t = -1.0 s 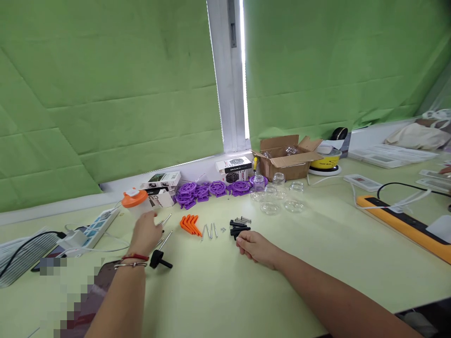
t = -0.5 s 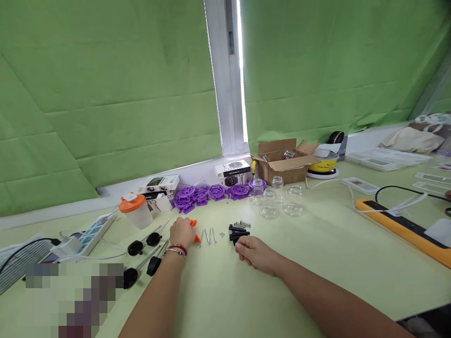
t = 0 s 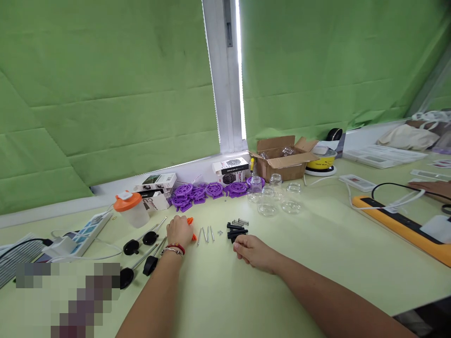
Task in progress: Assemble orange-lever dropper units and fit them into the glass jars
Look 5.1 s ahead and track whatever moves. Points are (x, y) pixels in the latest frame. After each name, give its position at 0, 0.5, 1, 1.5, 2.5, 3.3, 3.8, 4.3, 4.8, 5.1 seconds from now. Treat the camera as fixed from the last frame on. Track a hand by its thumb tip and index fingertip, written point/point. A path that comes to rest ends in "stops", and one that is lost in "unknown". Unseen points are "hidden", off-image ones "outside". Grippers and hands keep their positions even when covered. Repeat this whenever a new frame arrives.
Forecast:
black plastic tube housing: (233, 239) (233, 239) (238, 240) (224, 254) (219, 253) stops
left hand: (188, 224)/(187, 224) (204, 229)/(201, 229) (222, 255)/(218, 258) (227, 262)/(228, 250) (227, 259)/(224, 259) stops
right hand: (233, 246)/(239, 253) (237, 245)/(239, 249) (244, 245)/(240, 243) (233, 256)/(230, 257) (239, 222)/(234, 225) (235, 223)/(233, 225) (232, 219)/(230, 222) (224, 249)/(221, 256) (252, 218)/(247, 215) (250, 220)/(247, 221)

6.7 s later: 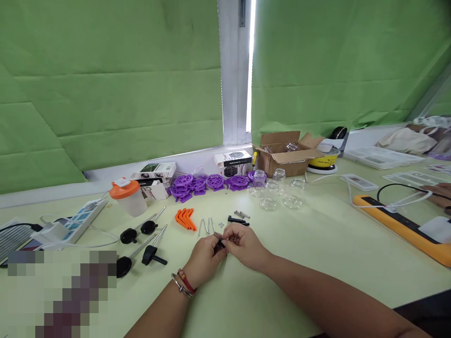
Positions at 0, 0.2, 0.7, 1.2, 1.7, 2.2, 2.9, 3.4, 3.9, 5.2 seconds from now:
black plastic tube housing: (220, 244) (220, 245) (220, 245) (220, 244) (220, 245) (218, 244) (186, 254) (178, 258) hidden (177, 252)
black plastic tube housing: (237, 228) (237, 228) (237, 228) (237, 228) (237, 228) (237, 228) (237, 228) (236, 230) (234, 235) (218, 241)
left hand: (227, 248)/(229, 248) (228, 248)/(229, 248) (226, 248)/(228, 250) (226, 249)/(225, 250) (227, 248)/(225, 250) (225, 247)/(223, 241) (186, 239)/(186, 243) (182, 237)/(182, 242) (196, 229)/(195, 231) (227, 243)/(225, 245)
right hand: (226, 243)/(226, 243) (226, 242)/(226, 244) (227, 243)/(228, 249) (229, 243)/(213, 231) (229, 244)/(220, 247) (228, 243)/(218, 247) (247, 224)/(244, 225) (241, 234)/(240, 232) (240, 238)/(240, 236) (242, 218)/(238, 220)

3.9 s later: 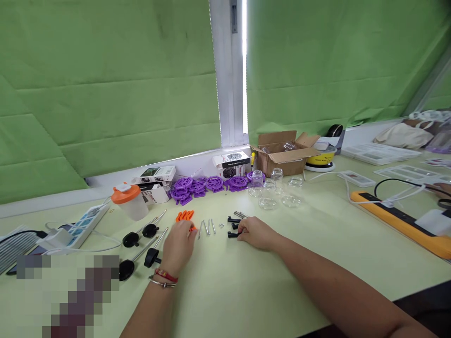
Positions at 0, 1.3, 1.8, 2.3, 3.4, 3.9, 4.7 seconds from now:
black plastic tube housing: (235, 235) (219, 241) stops
small metal spring: (238, 215) (238, 214) (237, 217) (221, 240) hidden hidden hidden
left hand: (196, 230)/(196, 232) (227, 243)/(225, 245) (227, 243)/(226, 243) (228, 244)/(229, 246) stops
right hand: (240, 238)/(240, 236) (242, 218)/(238, 220) (239, 215)/(235, 217) (223, 240)/(217, 244) (236, 223)/(228, 212) (229, 237)/(218, 232) (228, 244)/(219, 245)

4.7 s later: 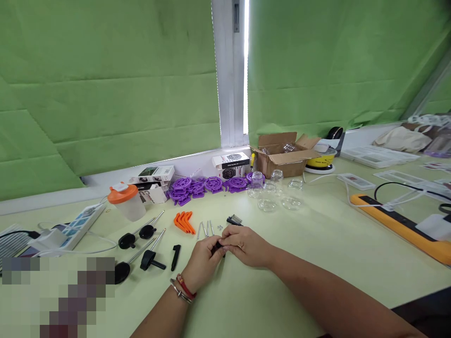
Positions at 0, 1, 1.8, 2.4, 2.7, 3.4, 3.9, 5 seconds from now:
black plastic tube housing: (217, 246) (195, 255) (189, 253) (185, 252) stops
black plastic tube housing: (239, 229) (239, 229) (236, 234) (219, 243) stops
left hand: (228, 247)/(228, 251) (194, 241)/(194, 246) (189, 240)/(191, 248) (223, 244)/(223, 244) (224, 245)/(224, 247) (224, 249)/(225, 248) (224, 249)/(225, 251) (225, 249)/(229, 251)
right hand: (227, 247)/(218, 248) (246, 219)/(244, 220) (238, 237)/(240, 237) (238, 225)/(236, 228) (241, 227)/(241, 227) (237, 221)/(233, 223) (238, 222)/(236, 225) (223, 243)/(219, 248)

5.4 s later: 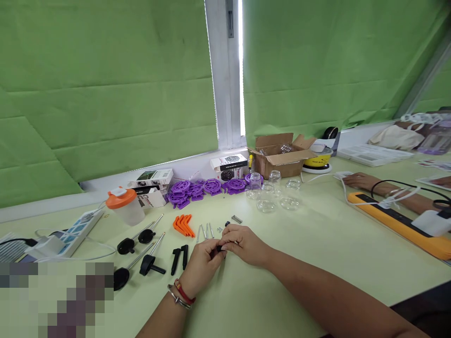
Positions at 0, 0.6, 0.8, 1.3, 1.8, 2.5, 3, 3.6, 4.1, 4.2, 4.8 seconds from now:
small metal spring: (237, 218) (237, 218) (237, 218) (237, 217) (240, 218) (224, 229) hidden hidden (225, 238) stops
right hand: (223, 245)/(218, 249) (229, 231)/(223, 232) (244, 217)/(240, 215) (243, 221)/(237, 221) (244, 221)/(238, 219) (231, 234)/(221, 227) (227, 242)/(220, 235) (230, 244)/(223, 241) (226, 241)/(224, 235) (227, 242)/(225, 235) (226, 240)/(226, 230)

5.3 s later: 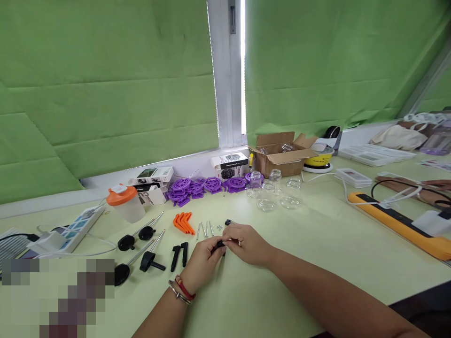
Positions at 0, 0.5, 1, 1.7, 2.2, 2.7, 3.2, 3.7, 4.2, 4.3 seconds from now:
black plastic tube housing: (220, 244) (218, 244) (200, 255) (190, 254) (189, 254) hidden hidden hidden hidden hidden
black plastic tube housing: (228, 223) (228, 223) (228, 223) (232, 227) (231, 227) (228, 226) (216, 245) (210, 249) stops
left hand: (227, 247)/(232, 243) (224, 247)/(224, 242) (200, 242)/(199, 247) (192, 244)/(194, 245) (191, 242)/(192, 246) (214, 240)/(215, 231) (221, 243)/(220, 242) (223, 246)/(221, 251) (222, 248)/(219, 253) (222, 249)/(219, 254)
right hand: (228, 243)/(223, 247) (227, 247)/(221, 253) (242, 216)/(240, 215) (238, 232)/(238, 229) (238, 230)/(240, 232) (235, 230)/(237, 232) (228, 232)/(226, 232) (226, 229)/(223, 229) (226, 230)/(224, 233) (225, 230)/(223, 233)

